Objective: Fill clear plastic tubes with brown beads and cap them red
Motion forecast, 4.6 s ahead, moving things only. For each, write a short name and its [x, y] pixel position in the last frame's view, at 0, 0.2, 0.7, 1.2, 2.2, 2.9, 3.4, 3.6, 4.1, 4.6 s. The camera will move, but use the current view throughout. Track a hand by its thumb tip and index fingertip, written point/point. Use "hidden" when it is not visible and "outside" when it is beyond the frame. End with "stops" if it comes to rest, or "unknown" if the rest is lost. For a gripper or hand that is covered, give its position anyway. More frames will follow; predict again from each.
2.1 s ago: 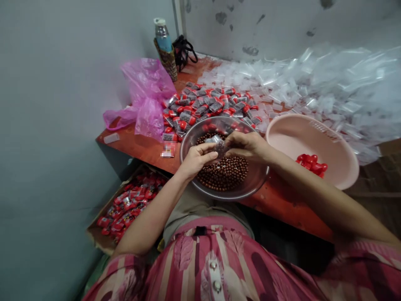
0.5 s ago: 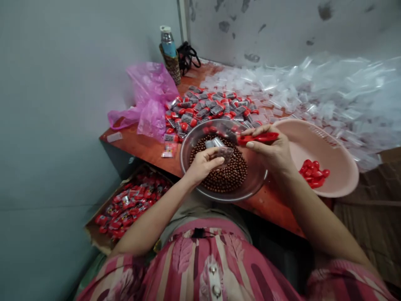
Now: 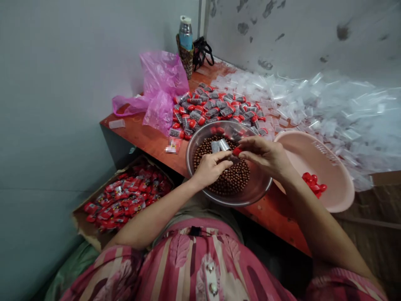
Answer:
clear plastic tube: [232, 156] [234, 156] [230, 156] [227, 161] [219, 148] [227, 156] [232, 130] hidden hidden hidden
red plastic cap: [237, 151] [243, 149] [236, 153] [234, 160] [230, 146] [235, 156] [240, 123] hidden hidden hidden
left hand: [232, 162]/[235, 154] [231, 160]/[236, 153] [228, 159]/[234, 152] [231, 165]/[237, 160] [230, 153]/[232, 146] [228, 158]/[234, 150] [224, 151]/[220, 134] [224, 151]/[222, 141] [225, 150]/[224, 142] [218, 147]/[219, 140]
right hand: [240, 154]/[238, 146] [246, 151]/[242, 143] [239, 159]/[234, 151] [238, 164]/[229, 158] [240, 156]/[239, 137] [236, 154]/[228, 154] [242, 113]/[227, 116] [260, 84]/[247, 93] [279, 140]/[275, 140] [226, 144]/[219, 143]

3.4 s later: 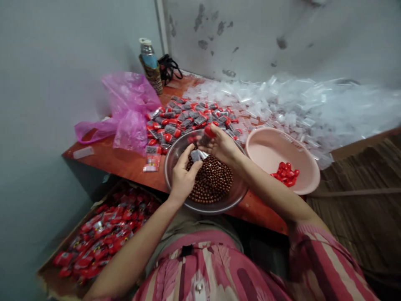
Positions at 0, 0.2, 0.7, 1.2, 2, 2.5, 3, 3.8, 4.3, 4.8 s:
clear plastic tube: [203, 154] [203, 154] [203, 154] [200, 153] [199, 171] [207, 163] [207, 162] [208, 163] [204, 162] [207, 166]
left hand: [200, 161]/[194, 145] [200, 160]/[197, 150] [201, 160]/[199, 152] [193, 158]/[193, 151] [189, 158]/[190, 149] [210, 168]/[208, 159] [212, 168]/[207, 159] [210, 166]/[206, 160] [194, 150]/[204, 158] [207, 163]/[210, 160]
right hand: [209, 123]/[198, 126] [219, 94]/[213, 102] [249, 140]/[247, 139] [205, 152]/[199, 151] [201, 181]/[193, 171] [214, 164]/[208, 158] [226, 159]/[222, 155] [297, 158]/[294, 156] [273, 158]/[281, 163] [258, 158]/[251, 151]

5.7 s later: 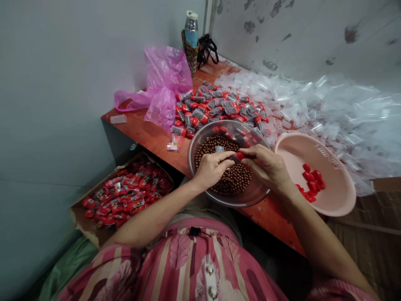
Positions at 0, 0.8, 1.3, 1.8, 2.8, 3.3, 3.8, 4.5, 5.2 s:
clear plastic tube: [233, 159] [226, 153] [235, 159] [232, 158] hidden hidden hidden hidden hidden
red plastic cap: [240, 156] [237, 148] [243, 156] [238, 154] hidden hidden hidden hidden hidden
clear plastic tube: [220, 150] [220, 150] [220, 150] [220, 150] [220, 150] [220, 152] [220, 154] [210, 157] [231, 152]
left hand: [233, 161]/[238, 155] [234, 154]/[235, 146] [234, 160]/[239, 153] [229, 155]/[234, 148] [231, 153]/[229, 143] [221, 146]/[222, 136] [219, 145]/[221, 135] [208, 143]/[210, 135] [232, 158]/[232, 148]
right hand: [244, 160]/[237, 153] [263, 157]/[257, 146] [246, 157]/[235, 156] [237, 152]/[235, 151] [288, 148]/[284, 150] [221, 152]/[214, 151] [219, 157]/[226, 151] [212, 161]/[205, 158] [234, 160]/[231, 146]

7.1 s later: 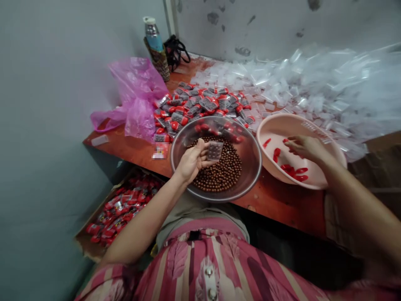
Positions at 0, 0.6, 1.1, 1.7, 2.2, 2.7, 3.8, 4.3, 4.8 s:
clear plastic tube: [214, 150] [214, 152] [221, 154] [220, 158] [222, 162] [219, 161] [213, 155] [211, 154] [227, 104]
red plastic cap: hidden [263, 147] [265, 129] [226, 148] [229, 158] [224, 158] [219, 153] [214, 151] [234, 96]
left hand: [205, 138]/[215, 146] [218, 153]/[215, 146] [220, 158]/[222, 151] [219, 162]/[225, 157] [219, 164]/[226, 157] [216, 162]/[222, 156] [213, 157]/[217, 150] [209, 154]/[215, 145] [209, 151]/[208, 143]
right hand: [284, 142]/[283, 144] [267, 145]/[259, 146] [262, 135]/[258, 129] [226, 156]/[228, 148] [231, 164]/[226, 152] [224, 165]/[224, 157] [220, 151]/[211, 149] [214, 150]/[210, 151] [242, 84]/[226, 95]

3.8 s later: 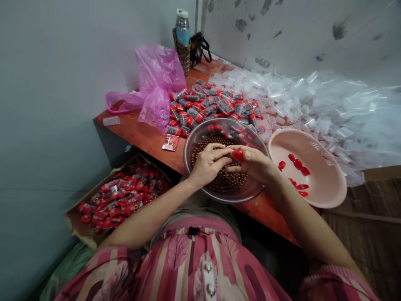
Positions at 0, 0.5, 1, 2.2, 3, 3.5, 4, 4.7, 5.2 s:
clear plastic tube: [231, 156] [227, 155] [248, 110] hidden hidden hidden hidden hidden hidden
red plastic cap: [238, 155] [232, 152] [257, 104] hidden hidden hidden hidden hidden hidden
clear plastic tube: hidden hidden hidden hidden hidden [290, 94] [225, 146] [216, 146] [209, 152]
left hand: [229, 158]/[234, 152] [226, 155]/[232, 147] [226, 152]/[225, 144] [221, 154]/[217, 148] unknown
right hand: [241, 153]/[229, 150] [233, 151]/[227, 152] [270, 94]/[248, 102] [313, 136]/[317, 136] [289, 121]/[289, 115] [276, 107]/[278, 94] [237, 147]/[233, 147] [224, 145]/[220, 145] [209, 158]/[201, 151]

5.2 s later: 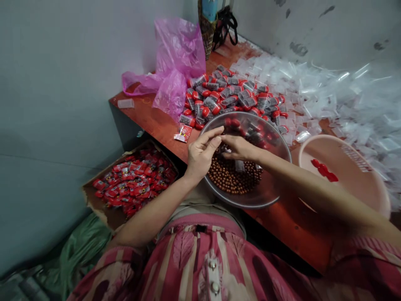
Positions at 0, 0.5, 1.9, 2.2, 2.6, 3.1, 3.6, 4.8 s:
clear plastic tube: [226, 150] [243, 144] [263, 150] [272, 151] [251, 153] [245, 154] [248, 161] [243, 155]
red plastic cap: hidden hidden [320, 165] [318, 139] [251, 151] [244, 142] [246, 155] [248, 152]
left hand: [220, 138]/[223, 129] [240, 151]/[240, 137] [247, 152]/[242, 144] [248, 146]/[246, 143] [246, 155]/[244, 146] [243, 158]/[245, 150] [240, 162]/[245, 162] [241, 156]/[245, 151]
right hand: [222, 155]/[215, 145] [243, 152]/[239, 134] [322, 170]/[331, 174] [313, 150]/[315, 143] [248, 155]/[237, 145] [252, 155]/[250, 142] [252, 163]/[250, 162] [246, 157]/[241, 133]

